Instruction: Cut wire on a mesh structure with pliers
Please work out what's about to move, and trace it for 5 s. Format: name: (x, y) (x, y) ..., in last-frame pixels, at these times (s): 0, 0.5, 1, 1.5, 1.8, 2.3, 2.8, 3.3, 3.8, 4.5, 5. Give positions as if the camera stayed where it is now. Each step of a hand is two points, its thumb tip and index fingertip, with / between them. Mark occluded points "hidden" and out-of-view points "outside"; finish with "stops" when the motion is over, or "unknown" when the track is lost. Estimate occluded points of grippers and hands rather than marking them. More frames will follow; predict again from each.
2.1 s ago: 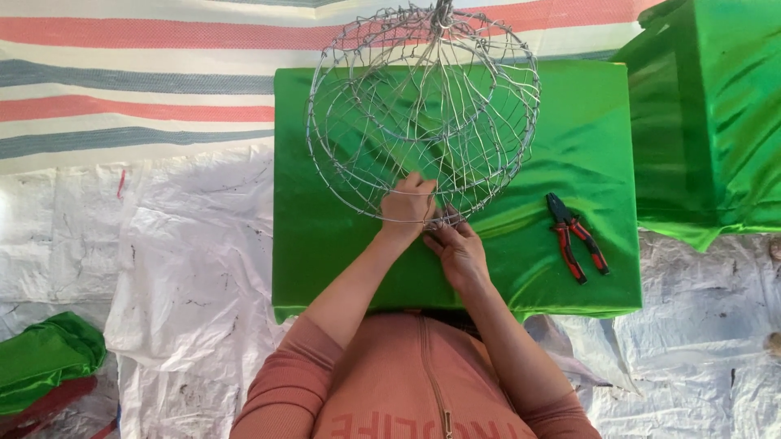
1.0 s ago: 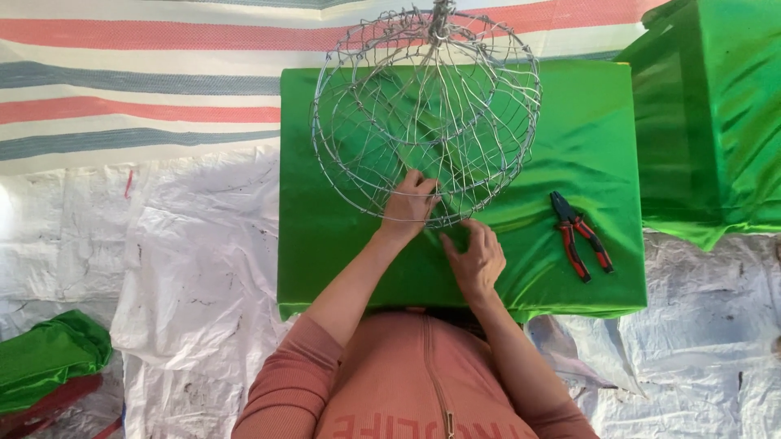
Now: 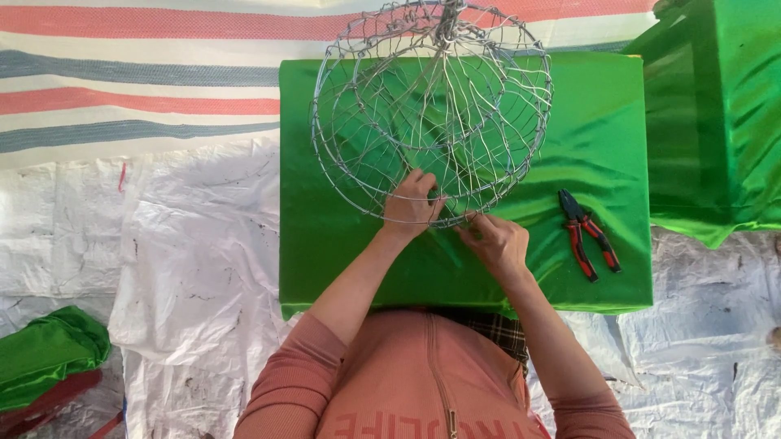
dome-shaped wire mesh frame: (431, 112) (433, 112) (429, 109) (433, 103) (427, 104) (436, 90) (433, 96) (441, 84) (429, 96) (418, 95) (424, 98)
left hand: (443, 197)/(433, 193) (445, 201)/(434, 197) (450, 198)/(441, 190) (440, 196)/(446, 189) (423, 208)/(433, 198) (442, 214)/(439, 211) (440, 196)/(440, 195) (452, 201)/(458, 191) (452, 207)/(459, 194) (444, 215)/(447, 200) (438, 202)/(461, 181)
right hand: (459, 229)/(474, 229) (467, 220)/(477, 228) (481, 224)/(484, 215) (460, 230)/(478, 216) (464, 219)/(476, 210) (475, 204)/(494, 184) (484, 188)/(501, 174) (463, 187)/(485, 182) (470, 188)/(478, 185) (480, 191)/(490, 182) (470, 208)/(479, 206)

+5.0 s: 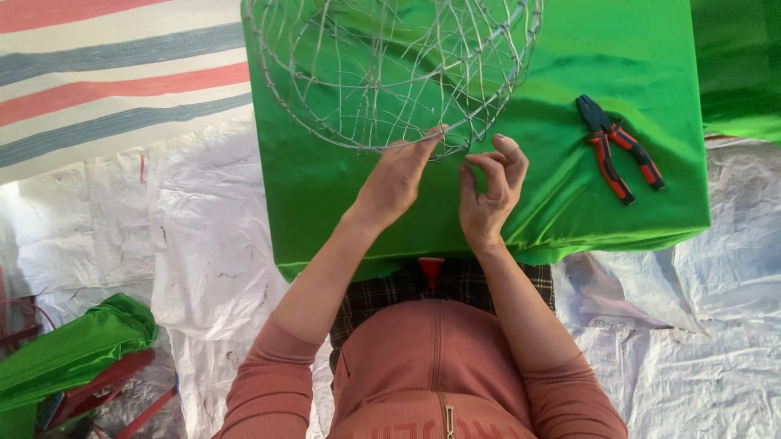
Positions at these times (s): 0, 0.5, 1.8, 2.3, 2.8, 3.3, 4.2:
dome-shaped wire mesh frame: (392, 43) (405, 49) (429, 85) (432, 89) (429, 84) stops
left hand: (425, 160)/(445, 133) (421, 188)/(428, 178) (440, 220)/(428, 207) (443, 224)/(431, 203) (442, 218)/(435, 206) (433, 205)/(429, 205) (429, 199)/(426, 201)
right hand: (462, 163)/(470, 158) (468, 177)/(474, 169) (453, 202)/(453, 199) (456, 214)/(453, 208) (457, 213)/(444, 190) (460, 219)/(430, 187) (467, 219)/(441, 205)

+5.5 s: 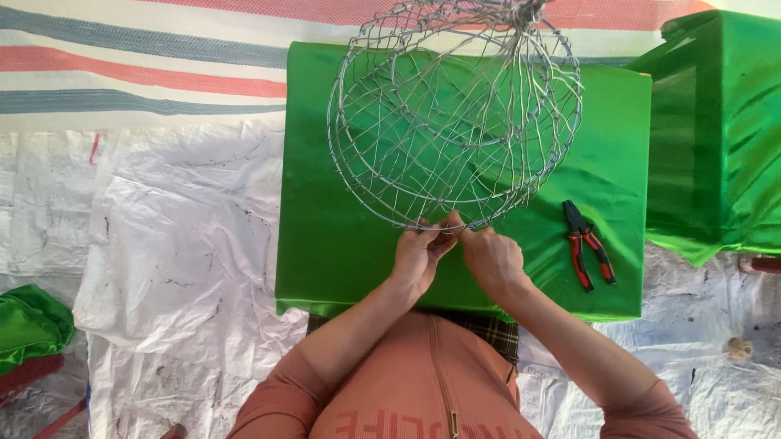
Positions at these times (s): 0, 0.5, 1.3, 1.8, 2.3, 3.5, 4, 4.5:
dome-shaped wire mesh frame: (455, 112) (455, 120) (457, 123) (456, 129) (455, 130) (471, 111) (480, 89) (487, 92)
left hand: (438, 225)/(430, 226) (432, 229)/(422, 228) (434, 234)/(424, 232) (437, 239)/(428, 238) (436, 241)/(427, 237) (445, 243)/(439, 230) (455, 229)/(463, 210) (454, 233)/(457, 219)
right hand: (478, 243)/(451, 223) (467, 253)/(450, 218) (475, 262)/(451, 228) (470, 268)/(463, 257) (470, 268)/(451, 238) (459, 246)/(459, 239) (473, 230)/(475, 231) (475, 232)/(475, 239)

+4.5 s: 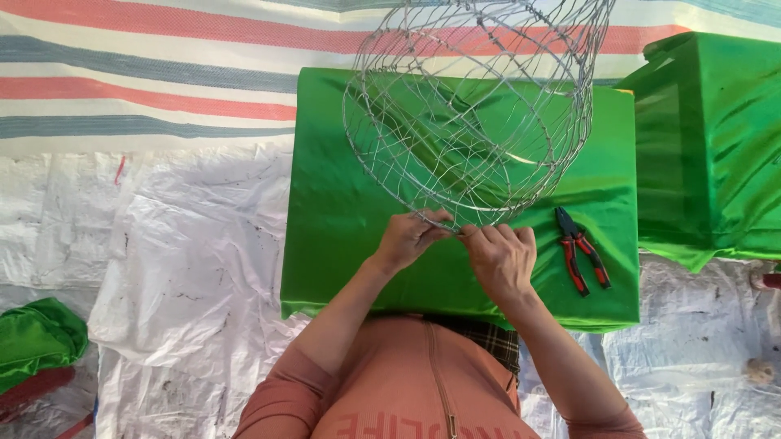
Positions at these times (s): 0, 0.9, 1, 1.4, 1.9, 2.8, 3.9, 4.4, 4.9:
dome-shaped wire mesh frame: (472, 101) (460, 110) (458, 110) (457, 117) (451, 129) (444, 128) (442, 119) (439, 126) (439, 125)
left hand: (448, 231)/(450, 218) (444, 234)/(444, 245) (443, 234)/(443, 248) (444, 239)/(443, 260) (448, 265)/(445, 276) (439, 258)/(443, 253) (438, 255)/(436, 243) (437, 260)/(426, 251) (422, 257)/(426, 249)
right hand: (466, 228)/(467, 235) (464, 238)/(464, 242) (464, 236)/(465, 240) (468, 242)/(464, 245) (467, 249)/(460, 248) (454, 260)/(452, 257) (435, 236)/(443, 238) (432, 242)/(443, 242) (428, 245)/(434, 243)

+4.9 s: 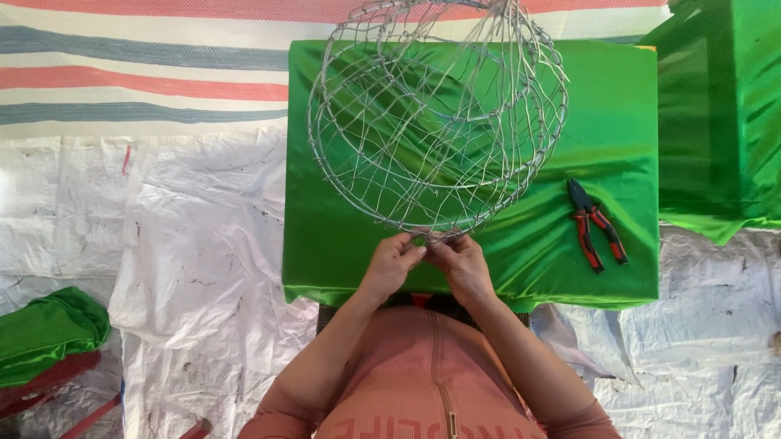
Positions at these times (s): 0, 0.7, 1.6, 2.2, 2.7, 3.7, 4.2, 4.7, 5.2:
dome-shaped wire mesh frame: (438, 112) (438, 111) (435, 119) (437, 116) (429, 116) (441, 92) (438, 90) stops
left hand: (424, 252)/(429, 244) (432, 255)/(437, 241) (415, 261)/(419, 245) (456, 245)/(447, 247) (462, 244)/(448, 246) (468, 218)/(457, 225) (461, 218)/(450, 229) (465, 211)/(454, 215) (443, 216)/(452, 198)
right hand: (430, 239)/(437, 238) (429, 241)/(430, 238) (422, 255)/(422, 253) (434, 249)/(427, 260) (444, 252)/(443, 263) (465, 241)/(463, 230) (462, 230)/(467, 224) (455, 226)/(452, 226) (443, 229)/(449, 233)

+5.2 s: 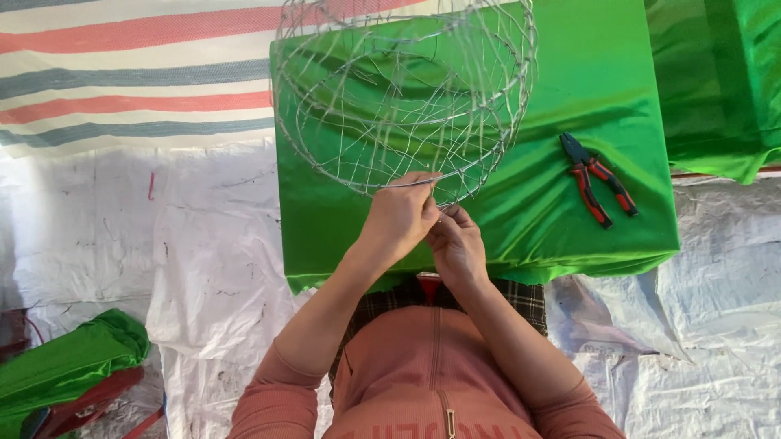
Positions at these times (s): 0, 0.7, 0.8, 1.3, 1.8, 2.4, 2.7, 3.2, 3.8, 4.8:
dome-shaped wire mesh frame: (404, 80) (385, 81) (385, 81) (383, 78) (398, 84) (410, 92) (413, 93) (413, 86) (415, 93) (411, 104)
left hand: (430, 201)/(437, 182) (418, 211)/(422, 209) (417, 210)/(422, 209) (428, 209)/(437, 209) (425, 210)/(439, 199) (423, 214)/(439, 203) (421, 215)/(438, 203) (417, 213)/(433, 195) (407, 240)/(413, 220) (413, 238)/(418, 217)
right hand: (435, 215)/(442, 218) (439, 208)/(437, 211) (440, 209)/(437, 213) (442, 204)/(440, 207) (451, 212)/(441, 212) (445, 222)/(439, 223) (444, 227)/(443, 228) (445, 212)/(443, 215) (445, 212)/(445, 216) (577, 162)/(583, 170)

